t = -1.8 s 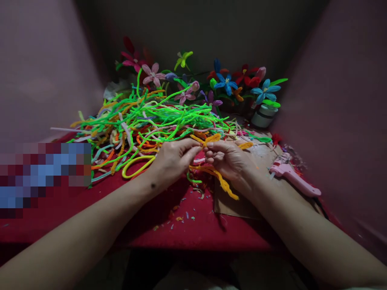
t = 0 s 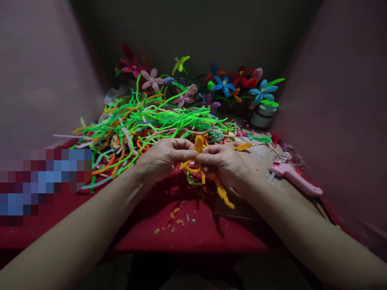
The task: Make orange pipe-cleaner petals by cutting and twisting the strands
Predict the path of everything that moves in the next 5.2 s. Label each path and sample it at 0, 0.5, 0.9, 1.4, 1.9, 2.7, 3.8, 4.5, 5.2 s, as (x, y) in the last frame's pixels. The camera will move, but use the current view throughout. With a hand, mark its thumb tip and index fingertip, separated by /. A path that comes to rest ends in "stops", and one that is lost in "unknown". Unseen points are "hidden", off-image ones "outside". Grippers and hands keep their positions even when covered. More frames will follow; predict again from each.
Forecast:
orange pipe-cleaner petal: (199, 146) (197, 149) (195, 147) (195, 145) (194, 148) (202, 145) (211, 143) (215, 140) (207, 138)
left hand: (198, 157)/(194, 155) (198, 161)/(202, 154) (198, 156)/(198, 154) (202, 153)/(202, 153) (198, 149)/(198, 158) (198, 158)/(196, 161) (207, 164)/(204, 165) (206, 157)/(204, 162) (205, 155)/(201, 161)
right hand: (195, 157)/(200, 162) (194, 163)/(201, 167) (194, 161)/(200, 165) (194, 161)/(199, 165) (193, 162)/(201, 170) (199, 149)/(208, 161) (202, 148)/(209, 151) (206, 144)/(211, 148) (212, 133)/(204, 145)

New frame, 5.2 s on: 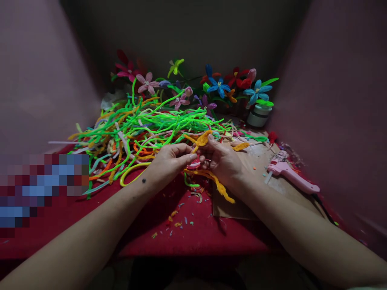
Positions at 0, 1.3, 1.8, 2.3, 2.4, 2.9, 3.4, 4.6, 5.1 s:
orange pipe-cleaner petal: (203, 140) (194, 153) (196, 151) (199, 150) (200, 150) (201, 147) (201, 149) (203, 147) (202, 152)
left hand: (201, 157)/(198, 163) (194, 153)/(195, 158) (192, 146)/(190, 155) (200, 155)/(195, 160) (200, 155)/(195, 160) (200, 156)/(198, 160) (195, 150)/(193, 155) (196, 150)/(195, 158) (196, 161)/(192, 167)
right hand: (207, 135)/(200, 147) (196, 162)/(195, 161) (197, 154)/(194, 155) (200, 144)/(200, 155) (202, 144)/(202, 152) (199, 147)/(203, 157) (195, 155)/(195, 155) (196, 152)/(197, 153) (196, 158)/(194, 160)

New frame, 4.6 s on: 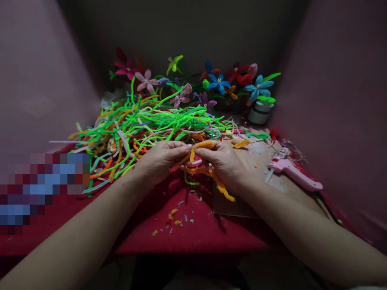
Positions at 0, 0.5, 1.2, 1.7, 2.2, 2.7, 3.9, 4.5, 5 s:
orange pipe-cleaner petal: (203, 145) (202, 149) (206, 143) (202, 145) (206, 145) (206, 143) (211, 131) (250, 157) (250, 157)
left hand: (195, 148)/(194, 156) (196, 159)/(192, 165) (190, 145)/(193, 148) (192, 151)/(196, 166) (195, 157)/(192, 165) (195, 160)/(196, 166) (202, 141)/(197, 145) (223, 127)/(219, 129) (180, 147)/(182, 148)
right hand: (195, 150)/(196, 151) (196, 156)/(194, 157) (199, 148)/(205, 153) (197, 153)/(197, 151) (198, 151)/(199, 155) (198, 150)/(197, 152) (185, 175)/(186, 177) (197, 155)/(203, 170) (193, 158)/(200, 167)

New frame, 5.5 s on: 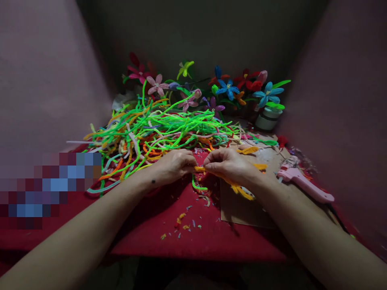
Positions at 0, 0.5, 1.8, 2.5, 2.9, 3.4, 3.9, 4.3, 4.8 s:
long orange pipe cleaner: (216, 173) (208, 146) (217, 141) (224, 151) (223, 159) (226, 152) (238, 108) (244, 113) (289, 118)
left hand: (197, 169)/(196, 172) (189, 140)/(189, 143) (209, 160)/(201, 170) (212, 171)/(208, 180) (210, 177)/(205, 188) (205, 160)/(205, 170) (205, 157)/(204, 167) (204, 163)/(206, 168) (204, 159)/(202, 160)
right hand: (205, 168)/(206, 168) (210, 170)/(209, 166) (218, 141)/(215, 145) (236, 127)/(231, 127) (242, 125)/(237, 124) (266, 116)/(258, 112) (214, 142)/(205, 146) (224, 134)/(218, 136) (205, 159)/(204, 158)

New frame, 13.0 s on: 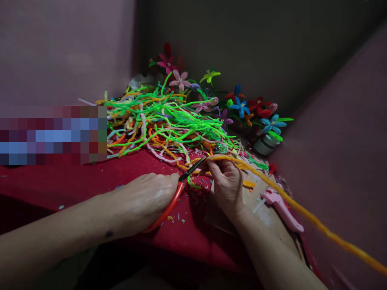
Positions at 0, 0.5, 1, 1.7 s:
long orange pipe cleaner: (290, 201) (290, 179) (246, 159) (228, 149)
red-handled scissors: (183, 178) (180, 177) (176, 178) (169, 179)
left hand: (174, 201)/(179, 195) (168, 194)/(174, 188) unknown
right hand: (208, 161)/(205, 162) (207, 160)/(207, 161) (206, 160)/(208, 163) (204, 166)/(208, 170)

